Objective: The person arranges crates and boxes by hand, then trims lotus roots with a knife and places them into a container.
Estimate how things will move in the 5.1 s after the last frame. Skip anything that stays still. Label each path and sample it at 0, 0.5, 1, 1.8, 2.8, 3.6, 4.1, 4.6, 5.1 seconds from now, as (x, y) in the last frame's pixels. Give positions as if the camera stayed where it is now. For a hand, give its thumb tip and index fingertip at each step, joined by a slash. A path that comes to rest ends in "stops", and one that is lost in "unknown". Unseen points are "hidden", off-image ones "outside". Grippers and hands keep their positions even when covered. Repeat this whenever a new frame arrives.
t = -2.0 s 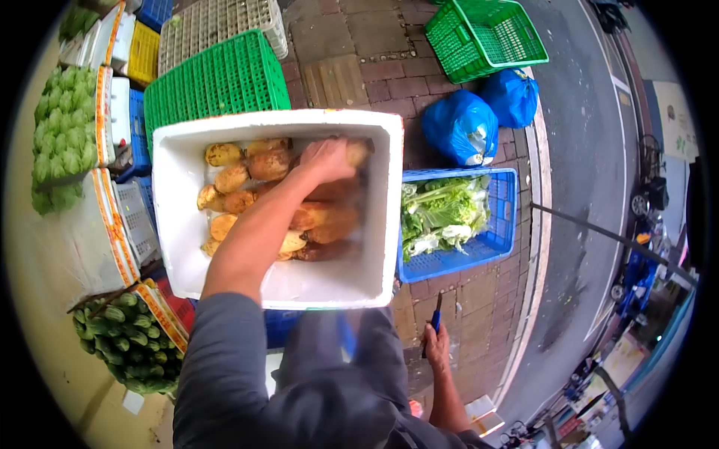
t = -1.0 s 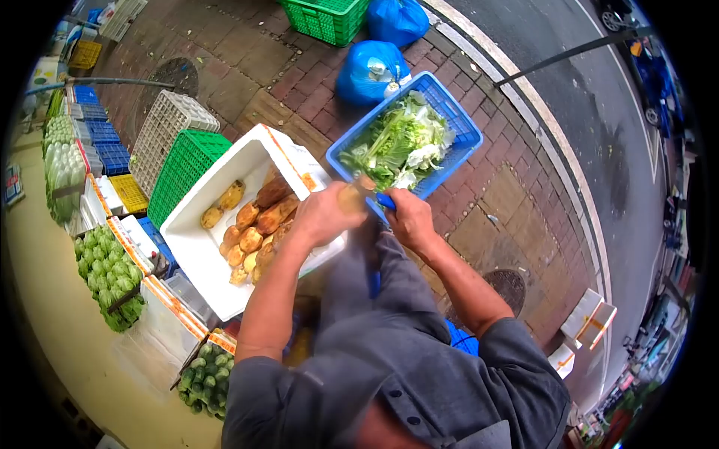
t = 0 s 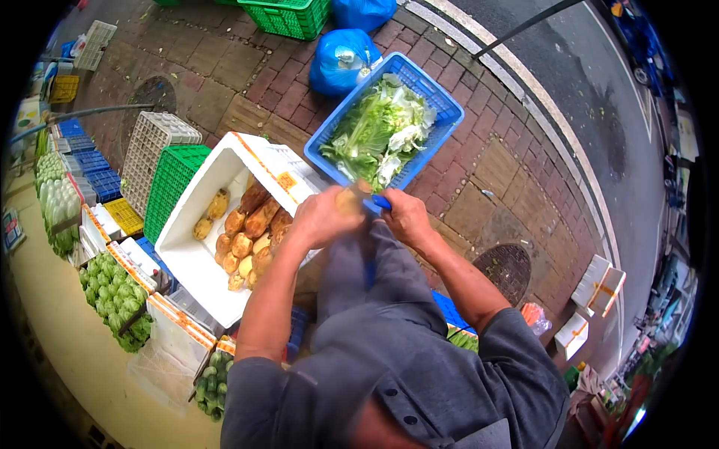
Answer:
blue-handled knife: (377, 201) (400, 204) (391, 215) (368, 207) (436, 192) (465, 215) (470, 241) (450, 243) (265, 244)
long four-segment lotus root: (347, 203) (358, 218) (154, 281) (273, 238) (329, 254) (386, 373) (403, 361) (403, 350) (388, 363)
left hand: (360, 219)/(343, 203) (370, 237)/(356, 209) (96, 204)/(122, 162) (178, 282)/(194, 265) (246, 314)/(253, 292) (342, 409)/(348, 401) (370, 377)/(381, 373) (377, 361)/(384, 362) (376, 346)/(383, 344)
right hand: (383, 210)/(382, 200) (400, 216)/(401, 204) (379, 223)/(380, 217) (369, 220)/(368, 196) (421, 168)/(413, 156) (431, 209)/(433, 202) (438, 239)/(439, 225) (422, 244)/(422, 231) (269, 253)/(266, 242)

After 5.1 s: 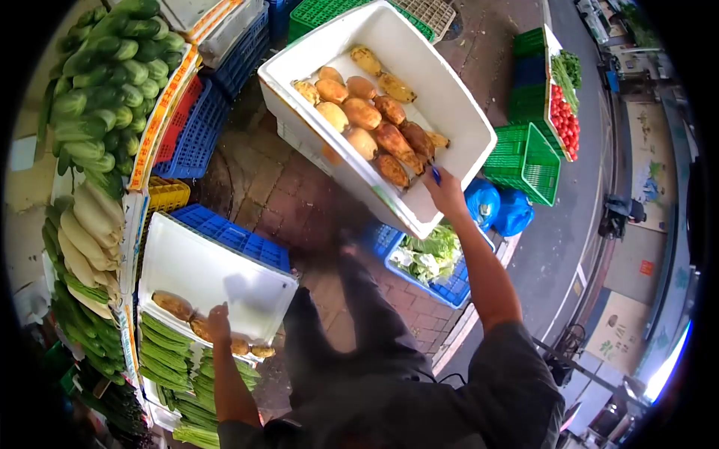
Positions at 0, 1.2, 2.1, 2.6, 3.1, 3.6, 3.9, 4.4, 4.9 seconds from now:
blue-handled knife: (435, 174) (397, 103) (504, 260) (528, 313) (517, 326) (514, 328) (512, 329) (509, 333) (506, 337)
brown three-segment lotus root: (391, 111) (411, 98) (598, 250) (543, 311) (534, 321) (529, 329) (529, 327) (526, 328) (525, 332)
left hand: (225, 305)/(227, 311) (289, 321)/(290, 321) (557, 223)/(546, 186) (502, 317)/(518, 286) (497, 334)/(511, 302) (500, 342)/(510, 314) (497, 336)/(511, 312) (498, 339)/(508, 313) (499, 342)/(508, 317)
right hand: (426, 178)/(431, 173) (392, 114)/(397, 96) (500, 264)/(502, 236) (523, 324)/(533, 292) (515, 336)/(522, 307) (489, 324)/(487, 312) (513, 342)/(514, 319) (510, 341)/(512, 316) (506, 344)/(510, 321)

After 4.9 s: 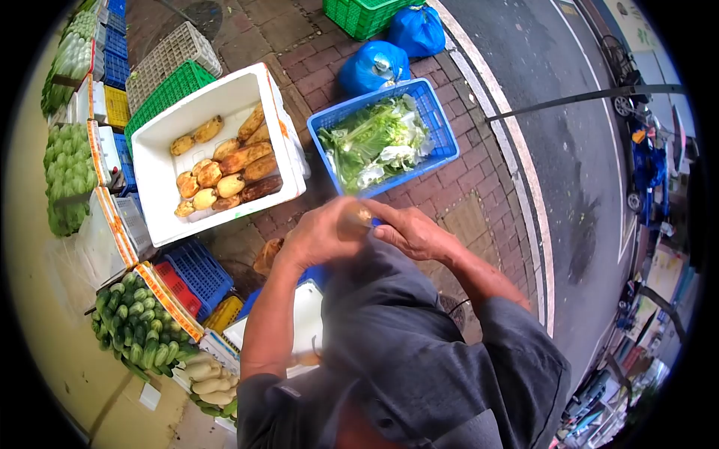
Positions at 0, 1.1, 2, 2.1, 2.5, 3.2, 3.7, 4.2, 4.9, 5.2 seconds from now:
blue-handled knife: (374, 222) (357, 226) (342, 226) (340, 225) (333, 225) (368, 222) (387, 220) (432, 218) (361, 201) (352, 217)
brown three-segment lotus root: (340, 227) (253, 229) (276, 230) (276, 229) (283, 229) (280, 239) (286, 241) (262, 332) (307, 345) (304, 345)
left hand: (360, 242)/(358, 202) (176, 258)/(188, 245) (213, 251)/(230, 236) (216, 252)/(234, 238) (219, 251)/(237, 236) (222, 261)/(243, 247) (217, 265)/(227, 257) (270, 366)/(273, 360) (345, 337)/(331, 330) (328, 340)/(321, 331)
right hand: (378, 232)/(368, 200) (359, 228)/(349, 215) (332, 231)/(322, 197) (331, 235)/(322, 201) (332, 237)/(327, 198) (327, 241)/(313, 213) (383, 183)/(376, 183) (399, 206)/(407, 209) (331, 205)/(343, 203) (327, 224)/(331, 214)

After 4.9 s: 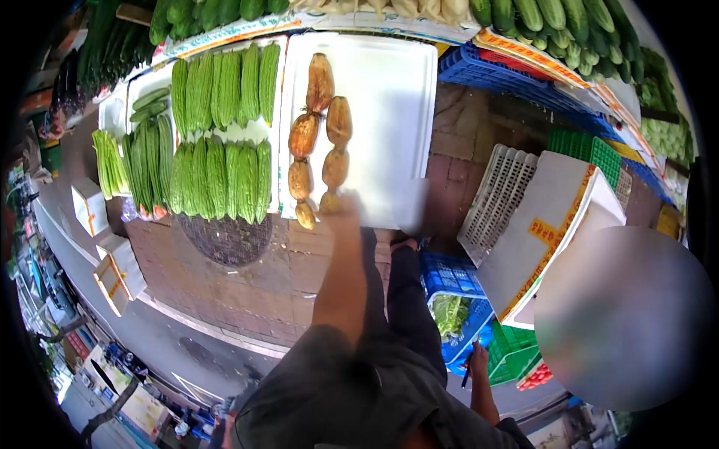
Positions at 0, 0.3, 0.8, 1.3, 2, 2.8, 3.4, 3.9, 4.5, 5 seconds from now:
blue-handled knife: (467, 372) (465, 364) (549, 301) (539, 272) (554, 337) (528, 423) (493, 441) (473, 431) (451, 419) (481, 425)
thick tapered orange-brown lotus root: (547, 240) (547, 240) (547, 240) (545, 243) (567, 301) (525, 388) (494, 414) (484, 419) (514, 340) (502, 314)
left hand: (313, 211)/(332, 194) (325, 191)/(343, 189) (450, 201)/(440, 201) (473, 242)/(461, 237) (588, 281)/(576, 268) (519, 414)/(543, 403) (487, 438)/(503, 429) (478, 442)/(494, 433) (584, 363)/(580, 348) (558, 323)/(550, 318)
right hand: (476, 343)/(470, 349) (472, 338)/(471, 337) (548, 298)/(549, 296) (533, 274)/(547, 266) (550, 339)/(549, 325) (525, 428)/(537, 414) (490, 444)/(503, 434) (476, 434)/(483, 422) (465, 419)/(468, 408) (477, 429)/(485, 419)

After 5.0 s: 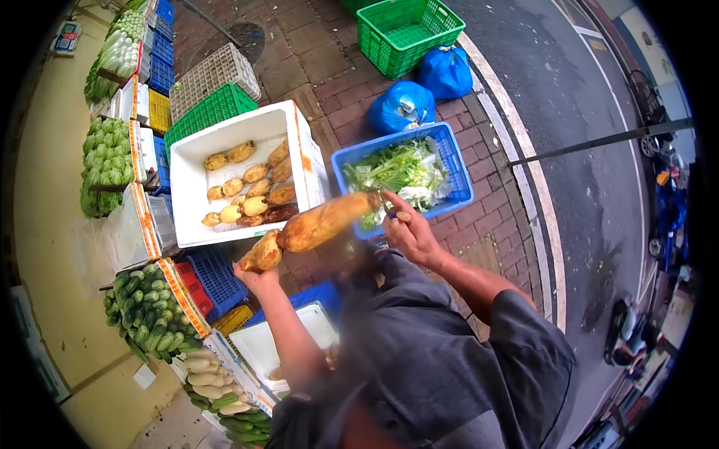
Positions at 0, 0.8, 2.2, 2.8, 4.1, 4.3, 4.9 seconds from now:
blue-handled knife: (390, 211) (387, 216) (375, 225) (369, 226) (410, 249) (383, 244) (320, 283)
thick tapered orange-brown lotus root: (301, 232) (311, 239) (331, 252) (334, 258) (296, 354) (299, 363) (308, 369)
left hand: (234, 261)/(246, 246) (252, 264)/(268, 249) (286, 274)/(304, 268) (295, 281)/(312, 273) (321, 369)/(324, 376) (336, 382)/(336, 368) (339, 363)/(337, 356)
right hand: (391, 225)/(383, 202) (388, 226)/(382, 203) (373, 236)/(368, 204) (378, 233)/(363, 211) (374, 245)/(387, 246) (354, 247)/(366, 247) (302, 284)/(311, 284)

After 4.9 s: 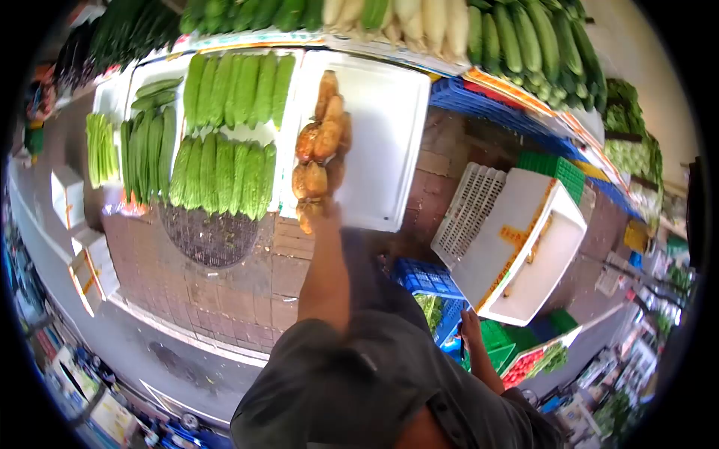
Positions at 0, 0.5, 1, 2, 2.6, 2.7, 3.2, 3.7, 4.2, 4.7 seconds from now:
blue-handled knife: (463, 343) (438, 376) (525, 286) (529, 300) (488, 369) (485, 377) (461, 384) (511, 419) (505, 420) (456, 408)
thick tapered orange-brown lotus root: (321, 155) (336, 167) (336, 167) (336, 167) (336, 167) (336, 167) (336, 167) (336, 167) (336, 167) hidden
pale yellow lotus root with a brown end: (510, 244) (510, 244) (510, 241) (514, 254) (493, 317) (486, 321) (490, 337) (479, 353) (477, 357) (491, 329)
left hand: (307, 203)/(313, 197) (380, 188)/(371, 198) (453, 241)/(442, 232) (451, 281)/(438, 275) (539, 291)/(529, 291) (545, 298)/(536, 292) (523, 368)/(530, 357) (495, 403)/(511, 391) (492, 407)/(505, 398) (521, 376)/(526, 371)
right hand: (463, 310)/(460, 319) (461, 350)/(447, 356) (525, 284)/(524, 286) (524, 281)/(520, 276) (483, 368)/(490, 353) (478, 378)/(488, 363) (459, 382)/(467, 377) (509, 421)/(518, 412) (504, 422)/(512, 415) (477, 405)/(476, 395)

